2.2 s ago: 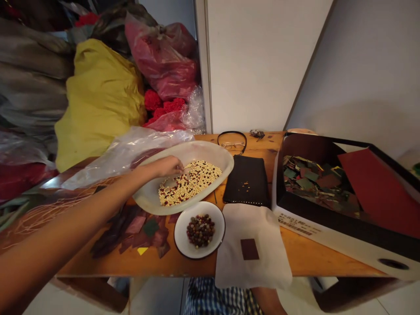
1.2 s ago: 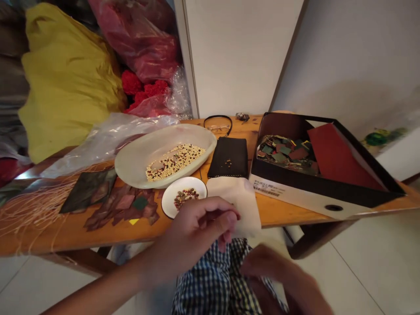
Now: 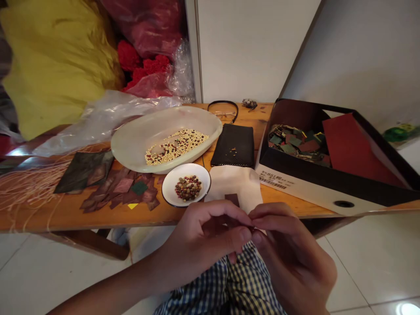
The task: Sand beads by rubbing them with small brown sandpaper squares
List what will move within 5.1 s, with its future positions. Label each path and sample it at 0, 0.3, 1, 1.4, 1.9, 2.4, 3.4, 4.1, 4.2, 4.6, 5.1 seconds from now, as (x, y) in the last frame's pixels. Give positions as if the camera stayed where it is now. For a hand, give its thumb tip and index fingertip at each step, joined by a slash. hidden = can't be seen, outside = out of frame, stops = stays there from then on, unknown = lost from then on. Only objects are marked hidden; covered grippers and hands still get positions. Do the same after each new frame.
small dark red bead: (252, 230) (252, 232) (242, 233) (237, 234) (254, 218) hidden hidden hidden hidden (239, 199) (244, 199)
left hand: (255, 233)/(256, 231) (256, 242)/(252, 232) (243, 240)/(244, 235) (239, 237)/(240, 239) (240, 234)/(246, 232) (229, 225)/(234, 210) (231, 219)/(233, 211) stops
right hand: (256, 236)/(254, 231) (259, 236)/(253, 230) (249, 240)/(241, 233) (242, 242)/(236, 234) (258, 221)/(253, 219) (241, 199)/(237, 204) (238, 198)/(236, 200) (239, 191)/(237, 195) (240, 193)/(238, 196) (245, 199)/(241, 202) (247, 201)/(245, 202)

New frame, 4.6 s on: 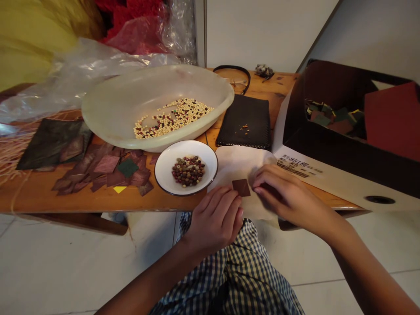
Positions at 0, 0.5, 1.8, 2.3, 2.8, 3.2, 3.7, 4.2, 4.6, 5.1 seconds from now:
small dark red bead: (253, 188) (260, 190) (269, 210) (267, 207) (272, 211) (264, 210) (242, 190) (238, 192) (241, 186) (248, 180)
right hand: (260, 188)/(254, 192) (264, 192)/(261, 192) (270, 214)/(268, 203) (271, 214)/(271, 208) (275, 216)/(272, 207) (263, 212)/(268, 212) (248, 184)/(244, 191) (249, 184)/(245, 191) (249, 184)/(245, 190) (248, 183)/(247, 185)

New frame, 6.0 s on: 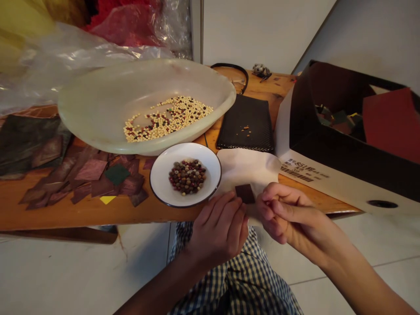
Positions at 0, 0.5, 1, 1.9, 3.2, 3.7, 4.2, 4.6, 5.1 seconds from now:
small dark red bead: (269, 203) (277, 203) (247, 193) (251, 192) (270, 202) (244, 192) (245, 190) (243, 197) (243, 196)
right hand: (272, 204)/(269, 201) (279, 202)/(279, 198) (253, 191)/(251, 199) (253, 195)/(252, 195) (272, 203)/(269, 201) (251, 190)/(250, 198) (254, 189)/(251, 196) stops

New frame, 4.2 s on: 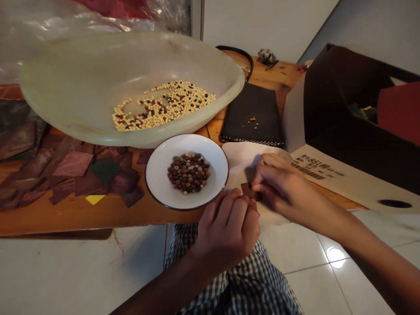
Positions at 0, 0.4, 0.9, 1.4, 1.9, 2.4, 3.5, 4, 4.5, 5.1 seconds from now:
small dark red bead: (253, 189) (251, 196) (251, 195) (250, 196) (251, 196) (254, 198) hidden (252, 192) (250, 190) hidden
left hand: (253, 212)/(256, 203) (253, 213)/(255, 204) (252, 214)/(254, 204) (252, 214)/(254, 204) (252, 215)/(254, 205) (251, 215)/(255, 205) (248, 217)/(254, 207) stops
right hand: (263, 188)/(260, 196) (262, 189)/(260, 196) (262, 188)/(258, 194) (261, 189)/(259, 195) (263, 189)/(261, 195) (263, 191)/(264, 198) (257, 189)/(256, 195) (258, 188)/(257, 196) (256, 190)/(252, 196) (247, 188)/(246, 197)

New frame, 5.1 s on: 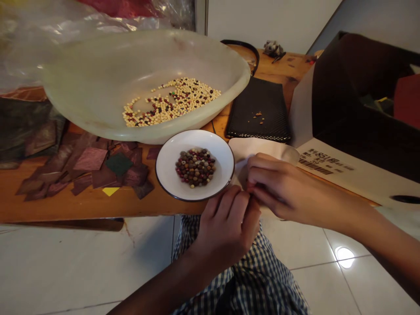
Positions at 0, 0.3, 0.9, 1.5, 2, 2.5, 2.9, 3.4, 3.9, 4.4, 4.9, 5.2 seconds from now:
small dark red bead: hidden hidden hidden (282, 186) (299, 186) (297, 186) (295, 182) (264, 183) (246, 178) (278, 170) (302, 188) (311, 193)
right hand: (252, 181)/(252, 190) (255, 179)/(255, 187) (265, 191)/(255, 195) (286, 187)/(279, 193) (299, 187)/(295, 187) (296, 188)/(295, 184) (295, 186)/(294, 180) (264, 183)/(269, 186) (252, 177)/(249, 182) (277, 169)/(281, 176) (303, 191)/(298, 190) (315, 195)/(311, 195)

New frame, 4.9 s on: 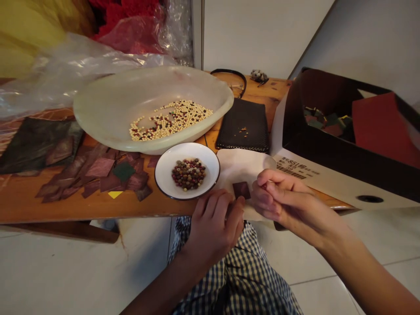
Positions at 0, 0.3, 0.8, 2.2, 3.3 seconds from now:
small dark red bead: (265, 186) (270, 188) (270, 193) (233, 189) (235, 193)
right hand: (266, 187)/(263, 187) (272, 189)/(269, 190) (271, 196)/(273, 194) (237, 185)/(238, 191) (242, 189)/(239, 194)

